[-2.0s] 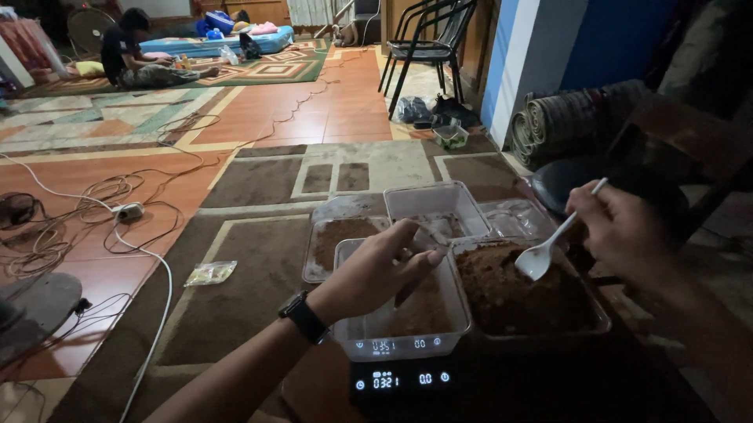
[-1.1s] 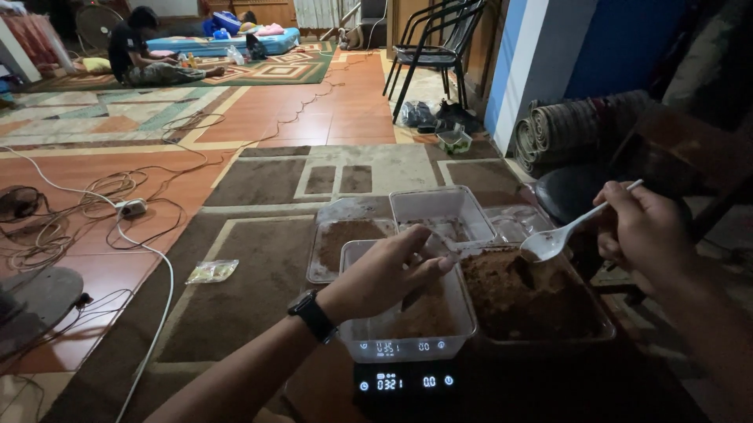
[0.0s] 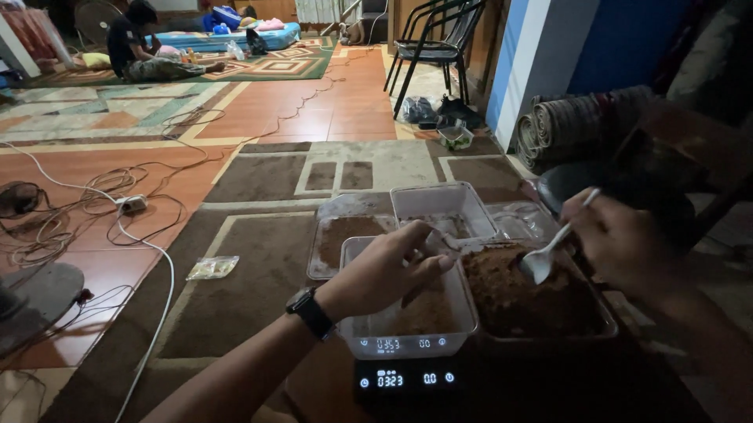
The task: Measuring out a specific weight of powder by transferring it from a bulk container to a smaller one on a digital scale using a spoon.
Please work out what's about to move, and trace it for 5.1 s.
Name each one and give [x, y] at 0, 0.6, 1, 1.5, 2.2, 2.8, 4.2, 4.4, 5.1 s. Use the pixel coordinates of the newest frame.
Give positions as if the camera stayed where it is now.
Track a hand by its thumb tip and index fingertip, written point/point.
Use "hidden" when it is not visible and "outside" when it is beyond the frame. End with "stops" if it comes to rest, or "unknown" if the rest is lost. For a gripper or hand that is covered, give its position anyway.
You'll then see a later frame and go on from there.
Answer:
white plastic spoon: [555, 242] [578, 222] [516, 215] [568, 229] [582, 227] [513, 217] [565, 213] [546, 199] [558, 238]
small clear plastic bag of powder: [427, 258] [430, 260] [436, 263] [420, 238] [419, 244] [434, 258] [430, 260] [436, 260] [429, 259]
left hand: [446, 264]/[439, 253] [450, 268]/[441, 259] [453, 270]/[444, 257] [429, 226]/[428, 228] [432, 245]/[433, 238] [451, 266]/[448, 254] [448, 265]/[445, 256] [456, 267]/[451, 257] [448, 263]/[440, 258]
right hand: [574, 203]/[570, 225] [623, 173]/[610, 197] [569, 177]/[546, 198] [597, 185]/[585, 210] [623, 180]/[609, 203] [566, 178]/[549, 196] [613, 166]/[596, 191] [609, 155]/[587, 178] [573, 195]/[572, 225]

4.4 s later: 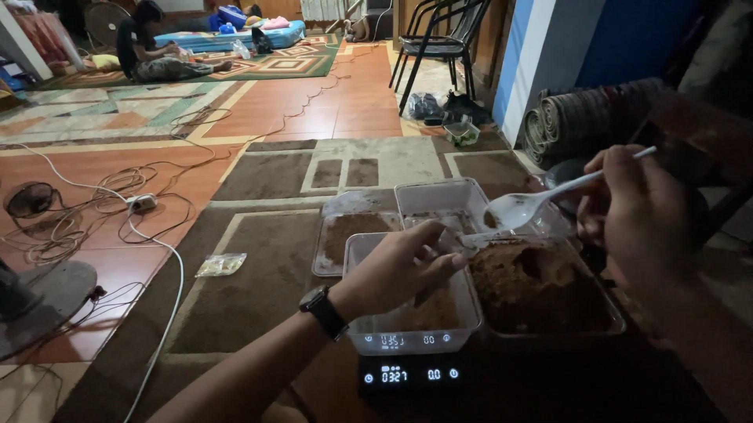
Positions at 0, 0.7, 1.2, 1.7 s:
white plastic spoon: [551, 194] [563, 233] [582, 223] [518, 220]
right hand: [614, 148]/[592, 173] [579, 189]/[578, 220] [618, 174]/[607, 198] [566, 184]/[549, 202]

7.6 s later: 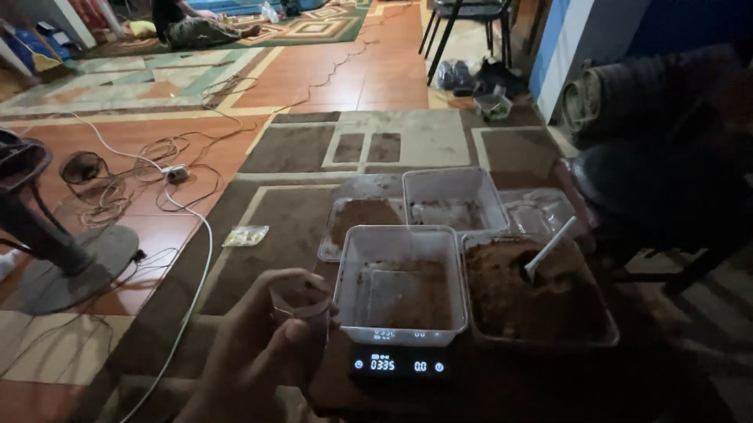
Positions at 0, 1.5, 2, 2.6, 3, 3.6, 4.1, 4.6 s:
white plastic spoon: [547, 249] [547, 249] [547, 249] [547, 249] [550, 230] [582, 231] [557, 182] [504, 194]
small clear plastic bag of powder: [301, 317] [293, 246] [292, 234] [337, 238] [389, 217] [413, 226] [432, 230] [424, 230]
left hand: [300, 324]/[318, 289] [284, 240]/[293, 221] [284, 233]/[297, 209] [317, 224]/[354, 214] [374, 207]/[405, 196] [428, 225]/[437, 209] [442, 242]/[444, 224] [430, 245]/[426, 231]

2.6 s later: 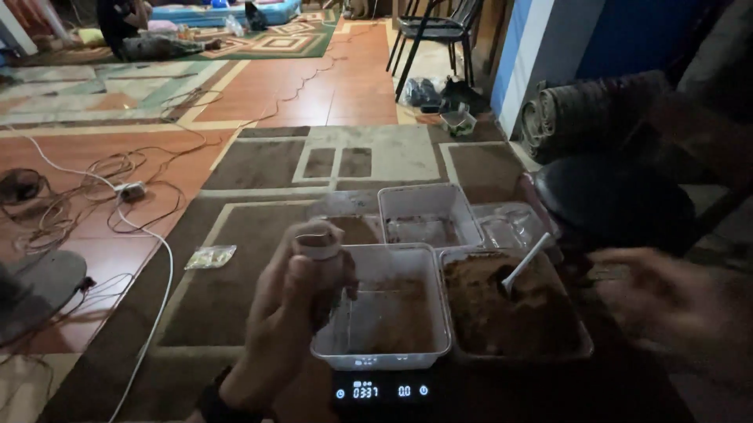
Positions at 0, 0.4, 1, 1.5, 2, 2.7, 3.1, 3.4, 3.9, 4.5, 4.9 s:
white plastic spoon: [525, 263] [528, 246] [558, 247] [534, 201] [489, 215] [541, 253] [562, 226] [509, 206] [546, 230] [552, 242] [535, 218]
small clear plastic bag of powder: [324, 268] [377, 244] [400, 251] [418, 253] [409, 252] [382, 250] [401, 259] [405, 256] [397, 255] [401, 258] [413, 264]
left hand: [303, 256]/[339, 241] [363, 235]/[392, 221] [416, 250]/[423, 232] [429, 265]/[429, 246] [416, 268]/[410, 253] [399, 257]/[396, 238] [410, 270]/[405, 247] [416, 270]/[414, 251] [409, 268]/[400, 257] [412, 271]/[406, 251] [424, 279]/[412, 271]
right hand: [612, 290]/[592, 263] [529, 250]/[526, 253] [584, 212]/[579, 222] [584, 178]/[570, 189] [524, 204]/[512, 210] [558, 222]/[553, 230] [600, 195]/[593, 210] [554, 180]/[543, 190] [575, 199]/[569, 207] [578, 210]/[571, 221] [579, 187]/[568, 201]

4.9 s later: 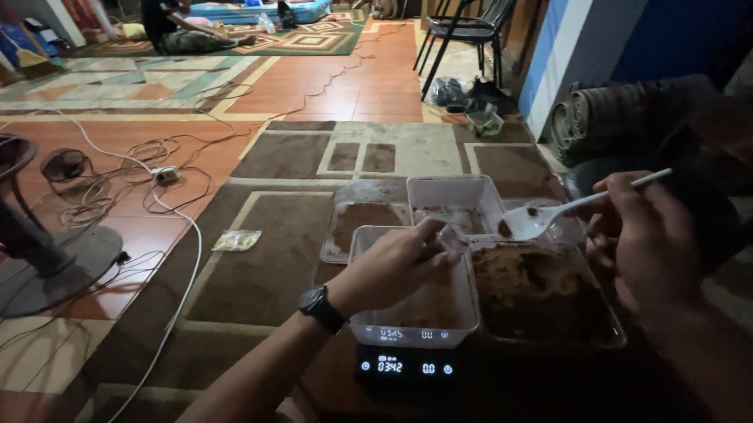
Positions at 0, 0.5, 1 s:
white plastic spoon: [567, 208] [577, 208] [571, 248]
small clear plastic bag of powder: [444, 244] [436, 240] [425, 230]
left hand: [454, 259]/[442, 251] [442, 253]/[441, 239] [443, 248]/[434, 215]
right hand: [614, 177]/[602, 192] [611, 187]/[602, 192] [591, 217]/[581, 224]

